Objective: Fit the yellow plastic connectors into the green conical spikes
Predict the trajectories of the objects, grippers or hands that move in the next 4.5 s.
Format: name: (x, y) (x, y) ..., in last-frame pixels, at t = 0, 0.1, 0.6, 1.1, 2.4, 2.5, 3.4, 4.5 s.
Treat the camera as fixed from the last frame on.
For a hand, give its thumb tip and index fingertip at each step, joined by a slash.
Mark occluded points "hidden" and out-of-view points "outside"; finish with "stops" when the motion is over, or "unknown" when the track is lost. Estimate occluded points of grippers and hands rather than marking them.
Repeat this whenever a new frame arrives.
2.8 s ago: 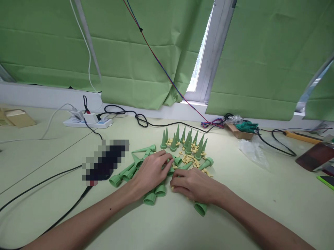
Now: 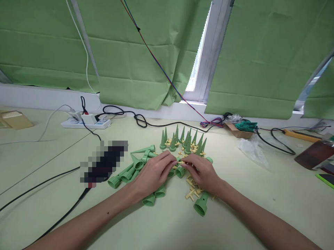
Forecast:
green conical spike: (173, 167) (173, 167) (170, 167) (169, 166) (169, 168) (169, 167) (169, 164) (169, 160)

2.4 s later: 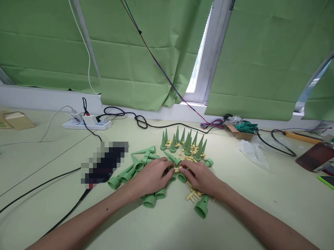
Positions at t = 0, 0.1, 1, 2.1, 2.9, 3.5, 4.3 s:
green conical spike: (169, 169) (169, 168) (170, 165) (169, 161) (171, 159) stops
yellow plastic connector: (177, 169) (177, 169) (177, 168) (178, 164) (182, 161) (180, 166) (181, 166)
left hand: (176, 168)/(175, 172) (175, 169)/(175, 171) (177, 170)/(177, 166) (173, 160)/(177, 162) (173, 158)/(176, 162) (175, 163)/(179, 165) (176, 165)/(180, 165)
right hand: (182, 169)/(180, 170) (182, 169)/(179, 170) (182, 170)/(179, 170) (184, 166)/(181, 165) (186, 165)/(182, 163) (184, 167)/(179, 168) (184, 168)/(180, 170)

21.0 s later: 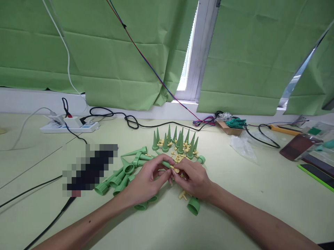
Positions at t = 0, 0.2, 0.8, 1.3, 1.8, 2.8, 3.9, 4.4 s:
green conical spike: (166, 165) (166, 164) (169, 164) (169, 163) (166, 169) (165, 124) (166, 129) (165, 132)
left hand: (173, 170)/(175, 167) (173, 170)/(175, 167) (165, 164)/(170, 153) (167, 170)/(174, 157) (165, 175)/(179, 168) (174, 180)/(171, 185) (174, 179)/(168, 188) (179, 193)/(174, 201)
right hand: (175, 172)/(174, 172) (175, 171)/(173, 172) (173, 171)/(173, 169) (172, 170)/(173, 166) (176, 169)/(171, 168) (164, 123)/(167, 125) (162, 128)/(166, 124) (118, 163)/(127, 154)

